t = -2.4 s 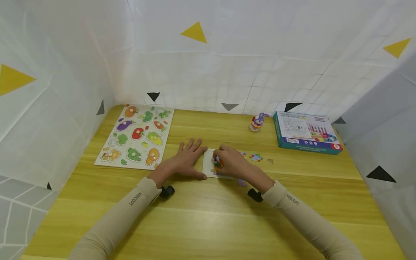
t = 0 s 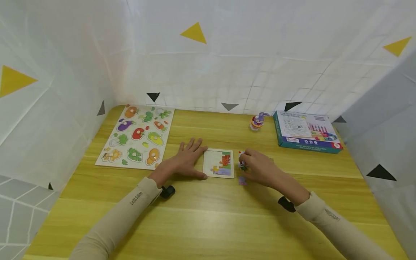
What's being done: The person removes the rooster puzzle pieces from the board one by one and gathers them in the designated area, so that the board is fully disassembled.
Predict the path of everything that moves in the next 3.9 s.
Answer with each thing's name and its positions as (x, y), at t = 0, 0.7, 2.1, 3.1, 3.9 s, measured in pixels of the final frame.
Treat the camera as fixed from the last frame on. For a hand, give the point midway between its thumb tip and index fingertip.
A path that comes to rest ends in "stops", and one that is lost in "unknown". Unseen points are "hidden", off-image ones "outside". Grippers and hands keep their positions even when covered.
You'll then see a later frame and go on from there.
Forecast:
multicolored center jigsaw piece: (243, 165) (252, 167) (254, 166) hidden (256, 166)
right hand: (245, 169) (255, 169) (256, 169) (230, 168) (218, 169)

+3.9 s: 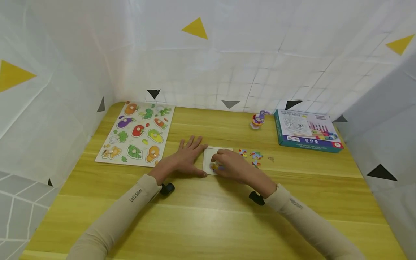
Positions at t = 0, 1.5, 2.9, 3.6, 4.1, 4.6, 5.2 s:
purple and yellow jigsaw piece: (215, 168) (216, 167) (230, 167) (250, 172) (257, 175) (259, 178) (257, 181)
right hand: (218, 167) (217, 171) (231, 172) (247, 173) (254, 175) (257, 180) (255, 182)

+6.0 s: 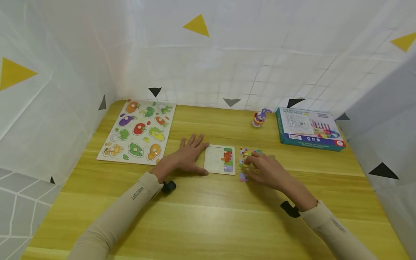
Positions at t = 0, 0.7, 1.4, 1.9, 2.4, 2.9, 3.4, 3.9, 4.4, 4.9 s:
green and red corner jigsaw piece: (228, 152) (228, 152) (228, 153) (228, 153) (229, 152) (233, 149) (240, 150) (248, 152) (257, 153) (265, 153)
right hand: (250, 169) (236, 161) (230, 156) (229, 157) (230, 157) (233, 154) (241, 152) (248, 154) (257, 155) (265, 156)

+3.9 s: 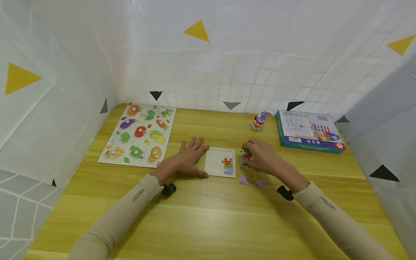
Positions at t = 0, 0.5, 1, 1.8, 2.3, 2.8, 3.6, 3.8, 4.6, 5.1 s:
green and red corner jigsaw piece: (248, 155) (257, 155) (265, 155) (272, 156) (271, 156) (271, 156) hidden hidden hidden (271, 158)
right hand: (248, 157) (257, 157) (265, 158) (273, 159) (273, 160) (272, 160) (261, 158) (257, 157) (242, 158) (233, 160)

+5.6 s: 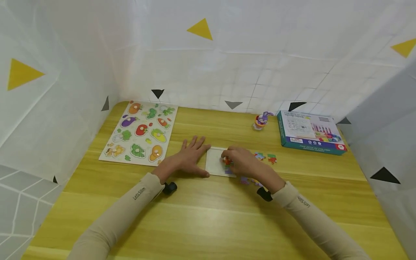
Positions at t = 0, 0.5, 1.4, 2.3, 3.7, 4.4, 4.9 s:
orange-red and green jigsaw piece: (227, 161) (227, 162) (228, 160) (235, 159) (260, 163) (273, 164) (275, 167)
right hand: (231, 163) (232, 164) (231, 164) (237, 163) (261, 166) (273, 167) (275, 169)

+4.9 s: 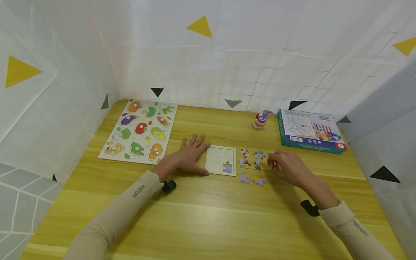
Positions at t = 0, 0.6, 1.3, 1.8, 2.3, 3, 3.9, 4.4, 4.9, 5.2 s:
right hand: (275, 168) (276, 170) (271, 167) (254, 166) (242, 165) (230, 166) (229, 167) (229, 169) (232, 169) (238, 170)

